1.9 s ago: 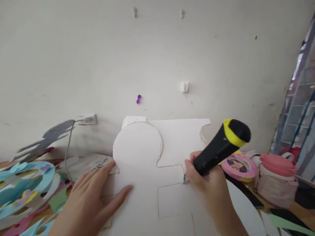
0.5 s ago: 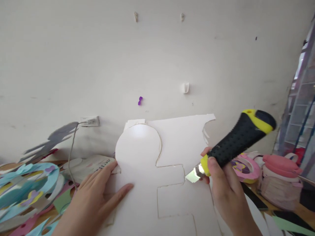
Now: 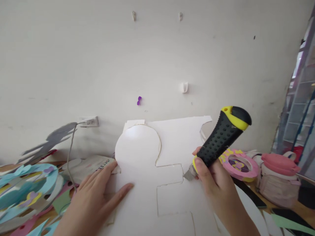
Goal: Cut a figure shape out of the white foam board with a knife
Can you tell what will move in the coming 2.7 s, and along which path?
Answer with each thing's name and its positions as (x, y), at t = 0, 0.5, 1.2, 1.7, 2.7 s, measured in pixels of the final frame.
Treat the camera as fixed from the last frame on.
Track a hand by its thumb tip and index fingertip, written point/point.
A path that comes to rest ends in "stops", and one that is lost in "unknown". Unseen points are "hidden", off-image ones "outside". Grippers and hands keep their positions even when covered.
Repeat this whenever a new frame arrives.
black and yellow utility knife: (219, 140) (216, 139) (208, 141) (201, 141) (213, 139)
right hand: (194, 159)/(187, 157) (193, 157)/(187, 157) (185, 170)/(182, 159) (183, 167)/(181, 165) (187, 161)/(183, 151)

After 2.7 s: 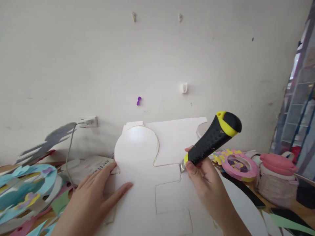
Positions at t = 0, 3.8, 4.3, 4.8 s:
left hand: (126, 179)/(116, 164) (118, 182)/(111, 162) (118, 182)/(110, 163) (122, 179)/(114, 162)

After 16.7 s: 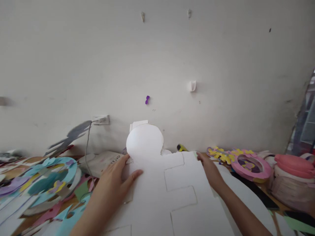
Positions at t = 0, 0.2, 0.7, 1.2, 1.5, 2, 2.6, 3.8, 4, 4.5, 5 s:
black and yellow utility knife: (182, 149) (235, 134) (220, 166) (216, 163) (217, 165) (216, 164) (219, 164) (226, 160) stops
right hand: (196, 160)/(194, 155) (220, 145)/(224, 137) (196, 167)/(203, 166) (192, 165)/(200, 165) (190, 167)/(200, 165) (190, 167)/(198, 165) (192, 167)/(202, 168) (201, 160)/(208, 163) (200, 160)/(207, 162) (197, 163)/(205, 165) (199, 160)/(207, 165)

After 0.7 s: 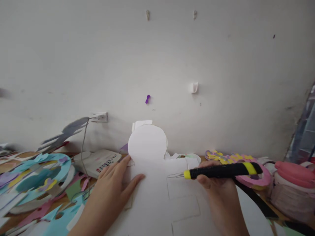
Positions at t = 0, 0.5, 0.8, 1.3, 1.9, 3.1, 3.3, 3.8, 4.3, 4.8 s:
black and yellow utility knife: (221, 171) (217, 168) (218, 170) (216, 169) (220, 169) (227, 166) (227, 164) (228, 168) (229, 167) (235, 162)
right hand: (195, 171)/(203, 170) (191, 168)/(199, 169) (189, 170)/(200, 169) (189, 170)/(198, 168) (191, 171)/(202, 172) (201, 163)/(207, 167) (200, 163)/(207, 166) (197, 167)/(205, 169) (199, 164)/(207, 169) (212, 156)/(211, 159)

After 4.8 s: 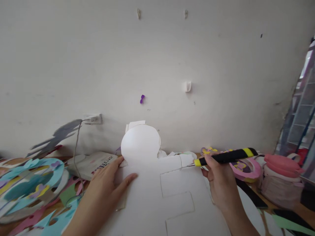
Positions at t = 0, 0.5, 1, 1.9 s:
right hand: (204, 153)/(204, 155) (203, 154)/(208, 160) (196, 159)/(202, 160) unknown

